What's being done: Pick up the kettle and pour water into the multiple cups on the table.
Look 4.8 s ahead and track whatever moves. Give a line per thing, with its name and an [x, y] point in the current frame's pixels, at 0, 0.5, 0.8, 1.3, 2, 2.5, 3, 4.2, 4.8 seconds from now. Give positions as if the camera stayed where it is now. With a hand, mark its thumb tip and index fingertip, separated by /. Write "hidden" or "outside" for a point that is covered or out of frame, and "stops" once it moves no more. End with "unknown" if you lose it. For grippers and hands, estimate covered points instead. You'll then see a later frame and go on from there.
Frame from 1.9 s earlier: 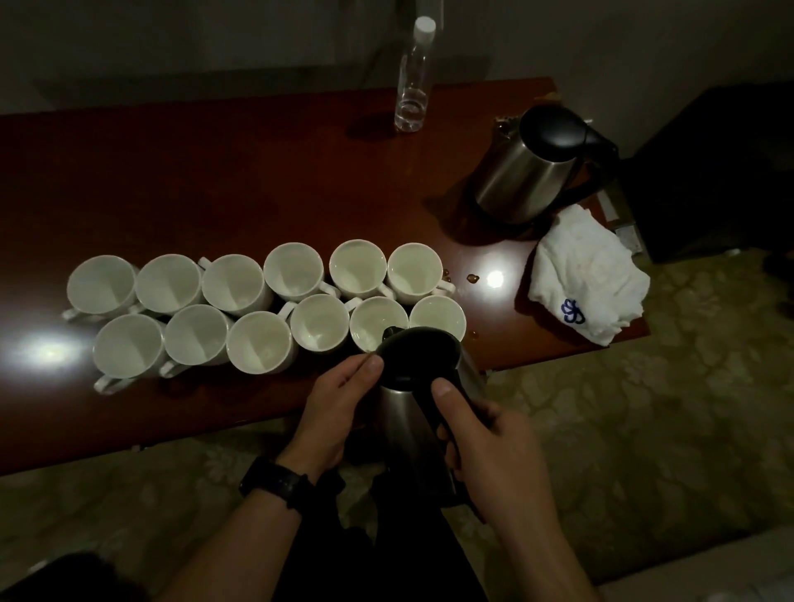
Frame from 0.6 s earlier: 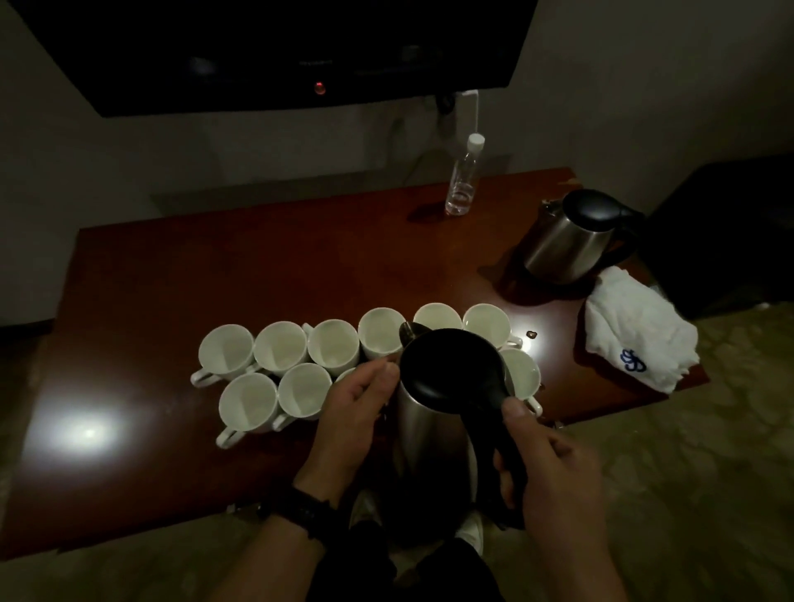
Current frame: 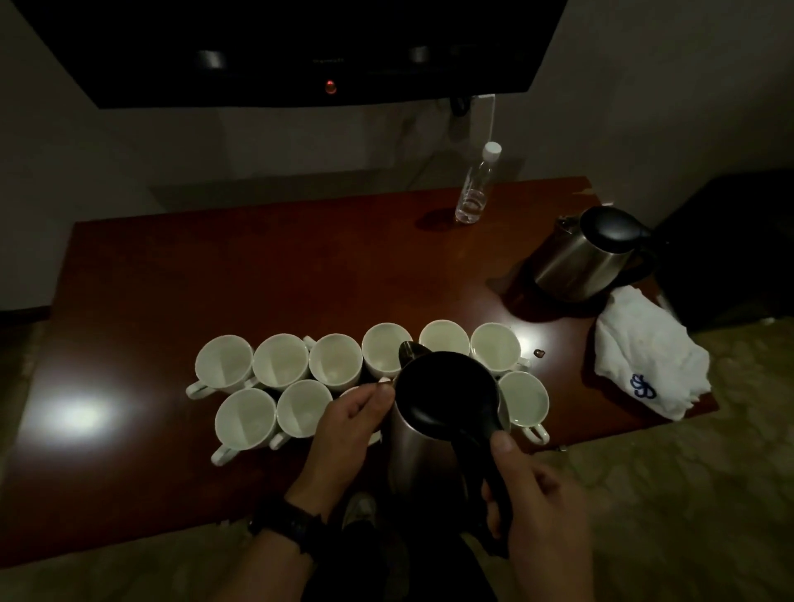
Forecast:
steel kettle with black lid and handle: [444, 441] [455, 412] [454, 412] [454, 391] [498, 359] [509, 343] [508, 337] stops
left hand: [391, 382]/[414, 379] [385, 373]/[403, 364] [384, 379]/[403, 371] [388, 358]/[407, 355] [456, 361]/[450, 347] [459, 337]/[451, 339] [450, 335]/[454, 333] [484, 355]/[467, 332] [481, 355]/[462, 332]
right hand: [501, 443]/[481, 501] [501, 397]/[492, 458] [484, 391]/[493, 455] [476, 351]/[461, 413] [515, 318]/[538, 366] [502, 297]/[535, 333] [501, 283]/[530, 324] [493, 290]/[538, 325] [488, 295]/[536, 322]

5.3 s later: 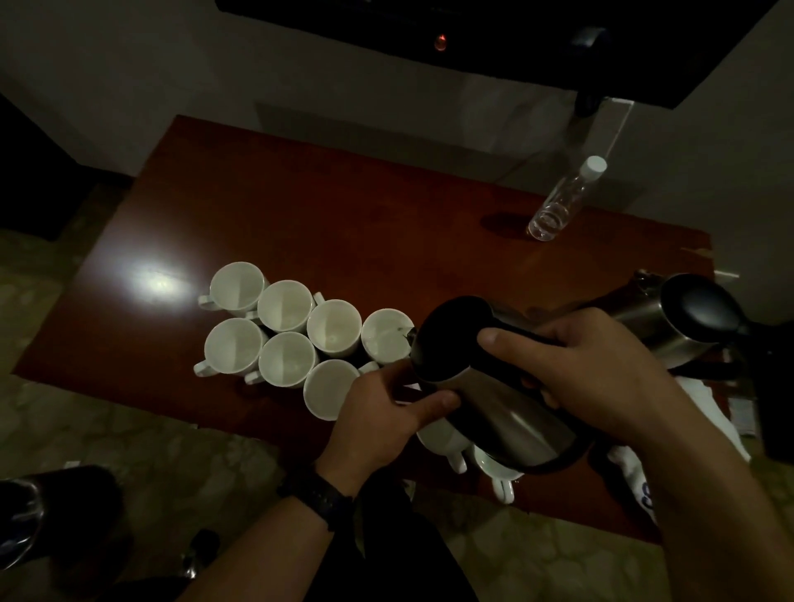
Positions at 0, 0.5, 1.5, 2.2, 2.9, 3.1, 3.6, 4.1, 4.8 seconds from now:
left hand: [459, 394]/[453, 361] [458, 393]/[452, 358] [451, 391]/[444, 354] [455, 396]/[451, 359] [453, 398]/[452, 369] [450, 396]/[448, 366] [443, 397]/[440, 369] [439, 396]/[438, 372] [437, 390]/[437, 365]
right hand: [482, 337]/[527, 388] [483, 337]/[526, 384] [471, 334]/[522, 391] [473, 341]/[529, 395] [476, 342]/[527, 401] [475, 339]/[526, 399] [470, 337]/[523, 395] [463, 337]/[511, 394] [461, 332]/[508, 392]

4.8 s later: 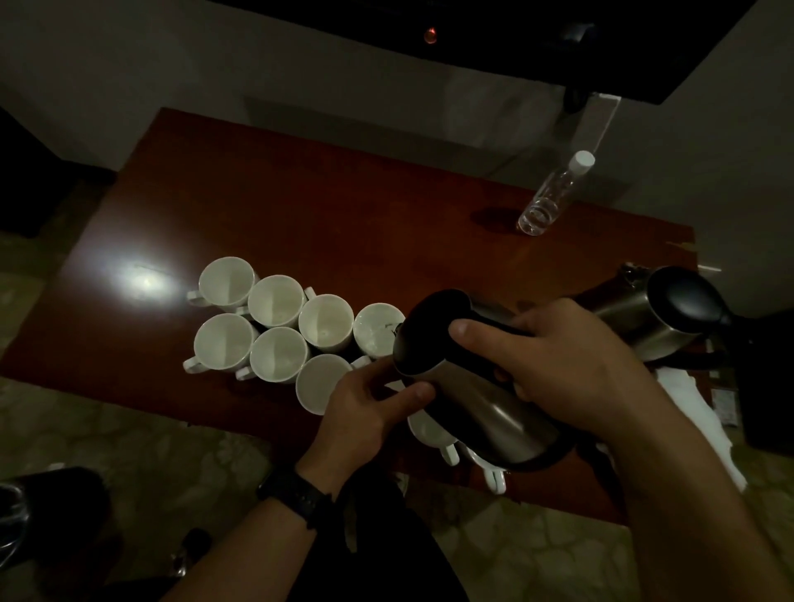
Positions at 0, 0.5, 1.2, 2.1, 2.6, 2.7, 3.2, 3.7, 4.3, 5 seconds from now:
steel kettle with black lid and handle: [475, 380] [478, 381] [498, 400] [539, 411] [551, 419] [546, 419] [539, 400] [536, 391] [535, 405] [545, 397]
left hand: [430, 382]/[430, 358] [432, 381]/[428, 355] [449, 417]/[435, 366] [486, 427]/[469, 391] [499, 446]/[475, 412] [497, 446]/[475, 411] [498, 415]/[491, 398] [493, 412]/[482, 393] [482, 414]/[475, 401] [488, 408]/[480, 393]
right hand: [453, 322]/[500, 382] [453, 325]/[499, 381] [545, 375]/[555, 422] [582, 391]/[608, 426] [581, 392]/[623, 420] [565, 385]/[609, 413] [530, 369]/[568, 383] [536, 372]/[544, 380] [491, 377]/[547, 396] [494, 370]/[559, 386]

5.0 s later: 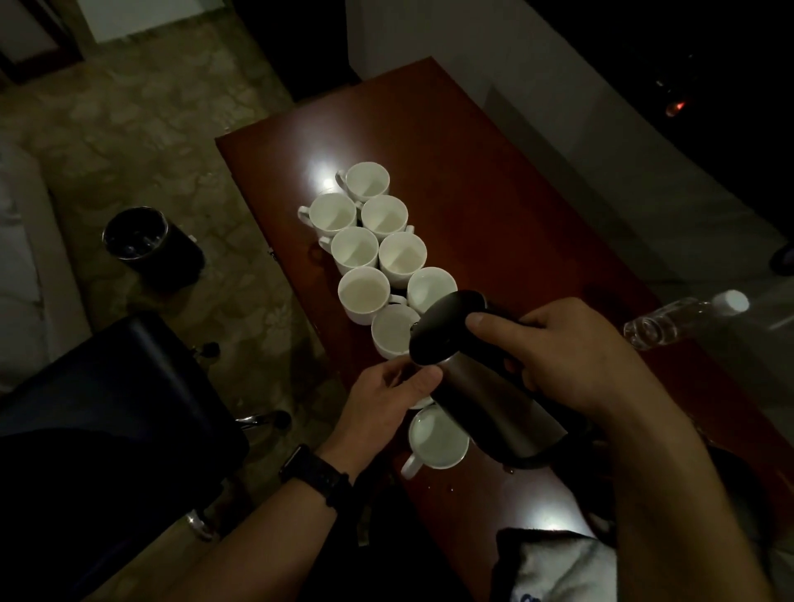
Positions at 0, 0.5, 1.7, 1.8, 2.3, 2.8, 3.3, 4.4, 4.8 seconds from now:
left hand: [442, 359]/[448, 348] [439, 361]/[445, 350] [453, 396]/[445, 368] [453, 397]/[445, 369] [453, 392]/[445, 365] [450, 393]/[445, 367] [447, 387]/[443, 362] [460, 405]/[449, 367] [462, 403]/[447, 361]
right hand: [464, 311]/[504, 377] [463, 313]/[504, 378] [461, 316]/[488, 375] [465, 315]/[489, 374] [459, 308]/[485, 367] [456, 308]/[483, 364] [459, 314]/[494, 367] [466, 309]/[515, 375] [465, 306]/[509, 370]

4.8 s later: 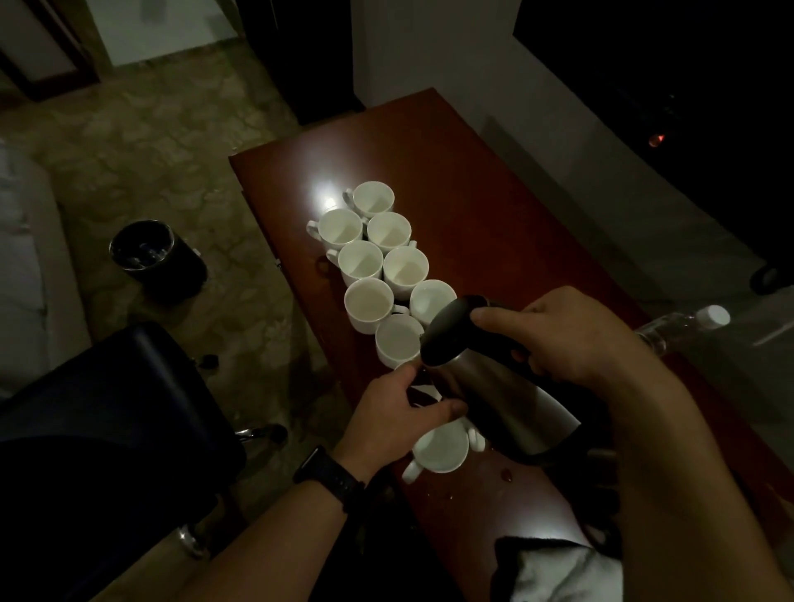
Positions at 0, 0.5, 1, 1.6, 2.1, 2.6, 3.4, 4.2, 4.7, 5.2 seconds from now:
right hand: [468, 307]/[509, 366] [468, 305]/[510, 367] [468, 302]/[509, 356] [457, 300]/[494, 355] [460, 300]/[497, 357] [463, 299]/[508, 353] [458, 299]/[501, 352] [450, 296]/[497, 346] stops

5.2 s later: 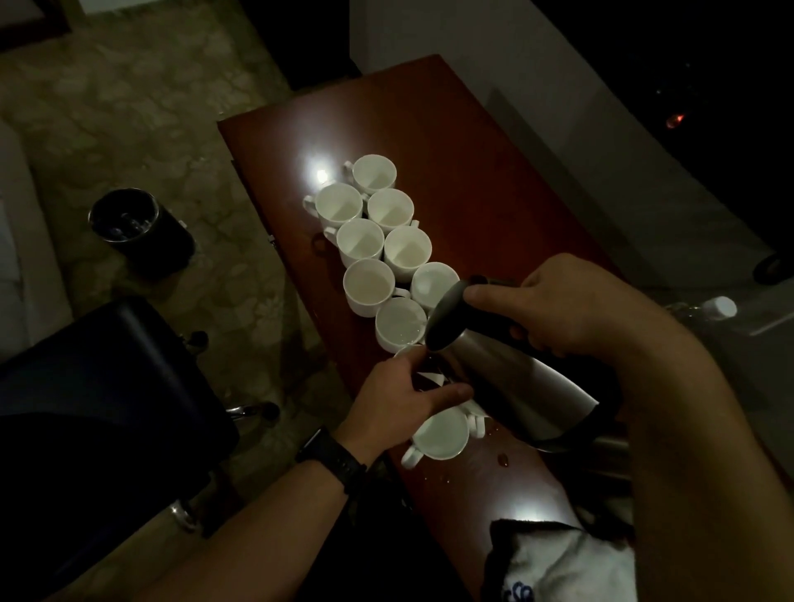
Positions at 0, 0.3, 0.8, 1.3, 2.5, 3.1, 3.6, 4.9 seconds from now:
steel kettle with black lid and handle: [514, 366] [516, 367] [515, 361] [514, 359] [512, 354] [509, 350] [509, 349] [498, 330]
left hand: [469, 388]/[457, 360] [472, 388]/[459, 359] [472, 384]/[457, 349] [471, 382]/[456, 349] [468, 373]/[457, 346] [470, 371]/[457, 348] [474, 368]/[466, 347] [461, 359]/[449, 342]
right hand: [464, 287]/[510, 339] [465, 287]/[514, 338] [463, 283]/[505, 333] [458, 280]/[505, 329] [447, 278]/[495, 317] [446, 276]/[497, 314] [443, 277]/[494, 312] [416, 268]/[471, 292]

